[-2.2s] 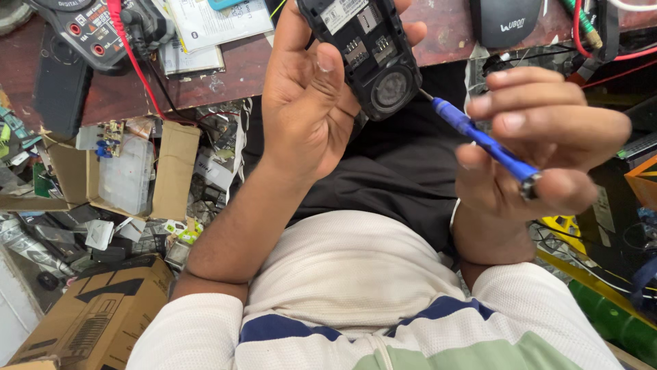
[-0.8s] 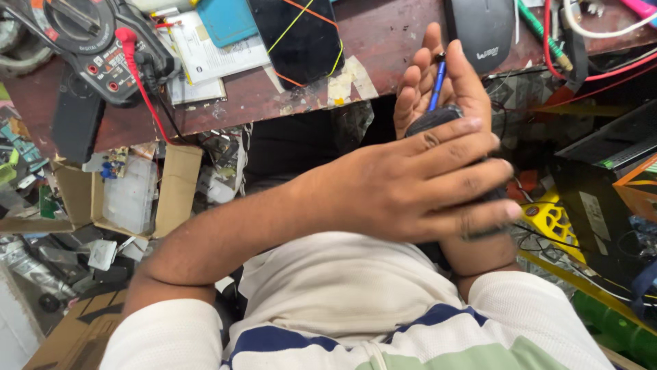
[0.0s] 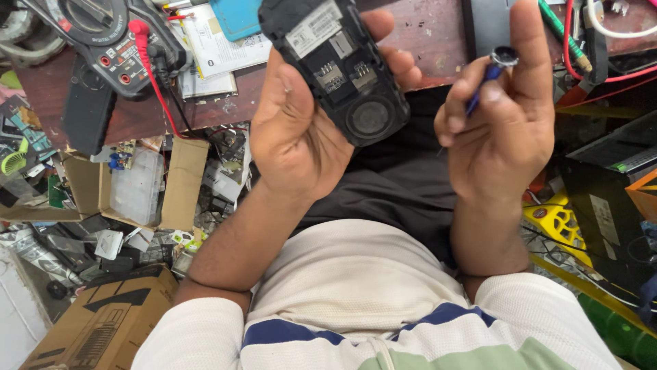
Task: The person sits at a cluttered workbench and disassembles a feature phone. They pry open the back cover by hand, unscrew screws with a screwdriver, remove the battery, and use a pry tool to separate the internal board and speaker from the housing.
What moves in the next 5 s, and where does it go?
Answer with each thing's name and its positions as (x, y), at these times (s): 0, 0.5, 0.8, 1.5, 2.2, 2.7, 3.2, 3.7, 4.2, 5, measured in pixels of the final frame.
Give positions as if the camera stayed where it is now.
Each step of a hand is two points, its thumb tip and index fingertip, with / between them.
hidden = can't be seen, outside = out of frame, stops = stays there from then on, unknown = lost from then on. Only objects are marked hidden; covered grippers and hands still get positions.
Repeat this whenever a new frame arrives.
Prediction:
black feature phone: (337, 67) (372, 81) (380, 109) (397, 153) (416, 173) (406, 164) (386, 161) (364, 122) (413, 129) (400, 148)
left hand: (281, 77)/(328, 40) (403, 128)/(349, 27) (425, 154)/(365, 49) (398, 149)/(370, 160) (413, 172)/(394, 184) (400, 151)/(373, 147) (388, 146)/(351, 136) (403, 143)/(319, 90) (429, 149)/(356, 124) (443, 161)/(371, 155)

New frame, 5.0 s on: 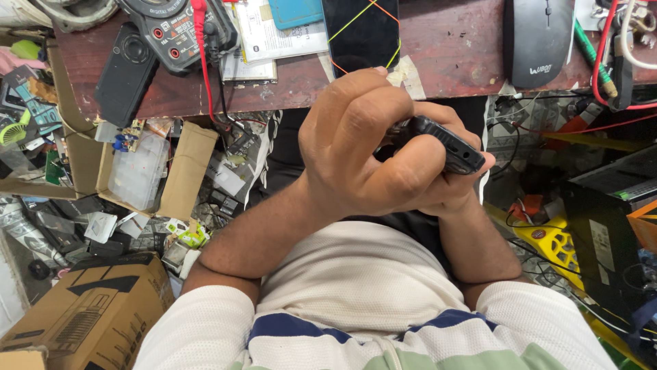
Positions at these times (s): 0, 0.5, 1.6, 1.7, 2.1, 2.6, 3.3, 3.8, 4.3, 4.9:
black feature phone: (443, 146) (442, 143) (416, 141) (415, 140) (393, 109) (395, 121) (421, 137) (421, 140) (454, 122) (424, 166)
left hand: (495, 159)/(433, 144) (478, 145)/(422, 121) (433, 132)/(384, 117) (430, 127)/(379, 118) (432, 107)/(358, 80) (360, 70)/(334, 63) (362, 80)/(378, 91) (364, 85)/(382, 99) (453, 194)/(435, 124) (442, 222)/(427, 101)
right hand: (403, 166)/(404, 127) (438, 157)/(405, 129) (402, 158)/(395, 126) (395, 160)/(400, 123) (394, 157)/(416, 126) (409, 160)/(439, 124) (428, 173)/(468, 133) (435, 173)/(478, 132) (478, 95)/(456, 67) (419, 120)/(402, 105)

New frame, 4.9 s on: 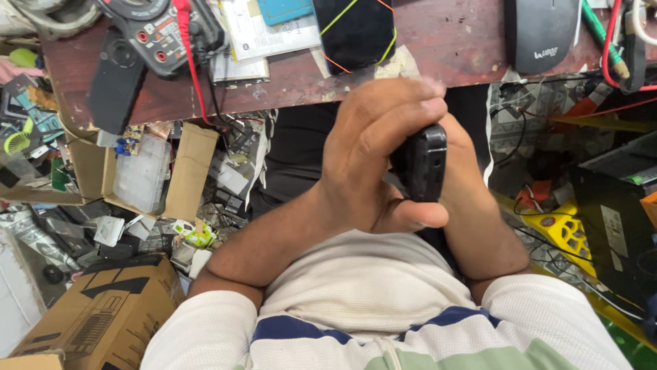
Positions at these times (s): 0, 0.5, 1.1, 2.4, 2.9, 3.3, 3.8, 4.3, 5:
black feature phone: (424, 162) (458, 190) (474, 205) (464, 174) (446, 124) (441, 111) (453, 105) (444, 90) (429, 86)
left hand: (444, 224)/(423, 97) (452, 258)/(463, 139) (480, 270)/(478, 178) (463, 192)/(456, 141) (435, 127)/(456, 94) (458, 128)/(459, 69) (457, 116)/(466, 78) (460, 102)/(454, 63) (448, 94)/(442, 62)
right hand: (418, 113)/(401, 98) (588, 188)/outside (593, 275)/(645, 231) (562, 234)/(558, 149) (519, 156)/(490, 106) (513, 124)/(462, 97) (543, 123)/(482, 110) (512, 60)/(476, 88) (561, 104)/(564, 84)

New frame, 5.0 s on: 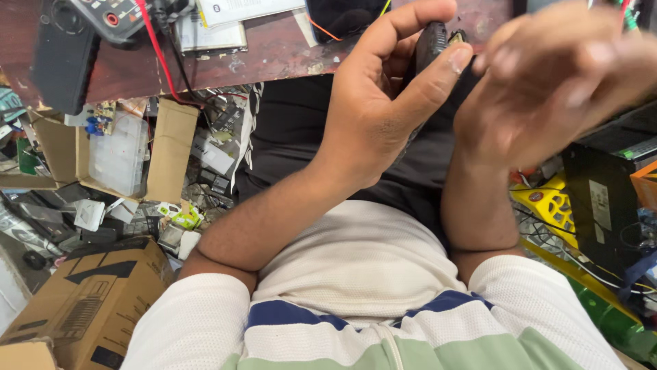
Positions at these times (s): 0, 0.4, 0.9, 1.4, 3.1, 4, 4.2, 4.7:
black feature phone: (429, 57) (433, 102) (431, 123) (428, 104) (374, 102) (387, 75) (370, 87) (364, 106)
phone circuit board with screen: hidden hidden hidden (436, 101) (374, 105) (394, 81) (372, 87) (366, 108)
left hand: (451, 66)/(444, 28) (473, 54)/(463, 38) (485, 59)/(478, 51) (447, 17)/(483, 29) (318, 23)/(405, 8) (367, 107)/outside (327, 71)/outside (321, 65)/(375, 27)
right hand: (580, 77)/(583, 53) (420, 151)/(437, 129) (418, 237)/(451, 181) (482, 234)/(488, 146) outside (384, 96)/(413, 50) (388, 78)/(410, 30) unknown

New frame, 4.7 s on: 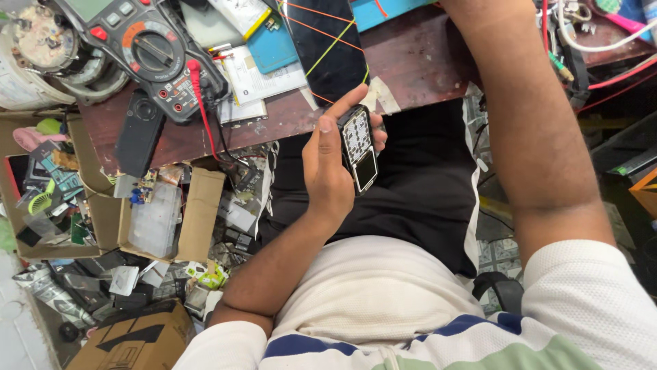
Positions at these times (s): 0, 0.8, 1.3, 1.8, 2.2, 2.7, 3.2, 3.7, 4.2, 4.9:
black feature phone: (358, 147) (327, 82) (374, 49) (365, 75) (358, 96) (350, 122) (366, 148) (374, 161) (370, 156) (375, 157)
metal tweezers: hidden (364, 18) (401, 14) (464, 13) (505, 34) (491, 127) (479, 163) (484, 146) (483, 138) (478, 109)
phone circuit board with screen: (359, 148) (333, 81) hidden hidden hidden (350, 124) (366, 155) (373, 166) stops
left hand: (322, 121)/(360, 91) (365, 58)/(346, 51) (402, 25)/(388, 25) (414, 51)/(395, 57) (399, 52)/(391, 43) (301, 43)/(354, 58) (334, 94)/(366, 81) (355, 121)/(379, 97) (348, 109)/(374, 94) (360, 106)/(385, 92)

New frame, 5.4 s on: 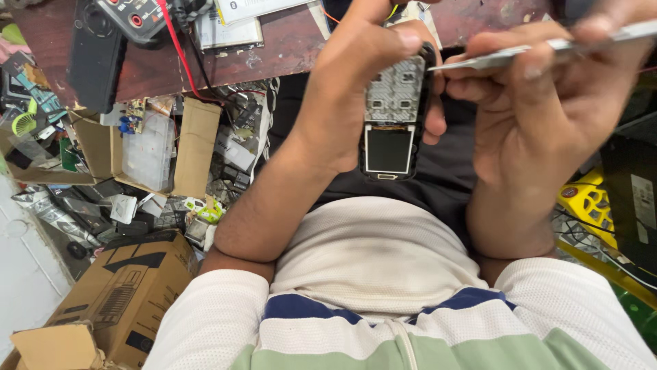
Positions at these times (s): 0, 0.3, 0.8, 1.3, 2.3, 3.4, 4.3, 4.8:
black feature phone: (394, 113) (365, 95) (364, 97) (362, 91) (346, 62) (315, 75) (399, 95) (399, 134)
metal tweezers: (544, 49) (533, 143) (513, 188) (520, 130) (532, 73) (387, 196) (498, 81) (538, 179)
phone circuit board with screen: (392, 117) (362, 98) (362, 100) (358, 96) (350, 60) (317, 71) (414, 103) (431, 147)
left hand: (402, 38)/(426, 7) outside/(396, 62) (327, 9)/(386, 60) (319, 18)/(380, 36) outside/(344, 10) (229, 70)/(272, 59) (377, 162)/outside (354, 249)/(375, 63)
right hand: (547, 58)/(579, 33) (530, 155)/(579, 118) (459, 167)/(536, 179) (486, 132)/(543, 126) (526, 89)/(576, 66) (355, 169)/(376, 197) (406, 144)/(439, 66) (411, 176)/(462, 110)

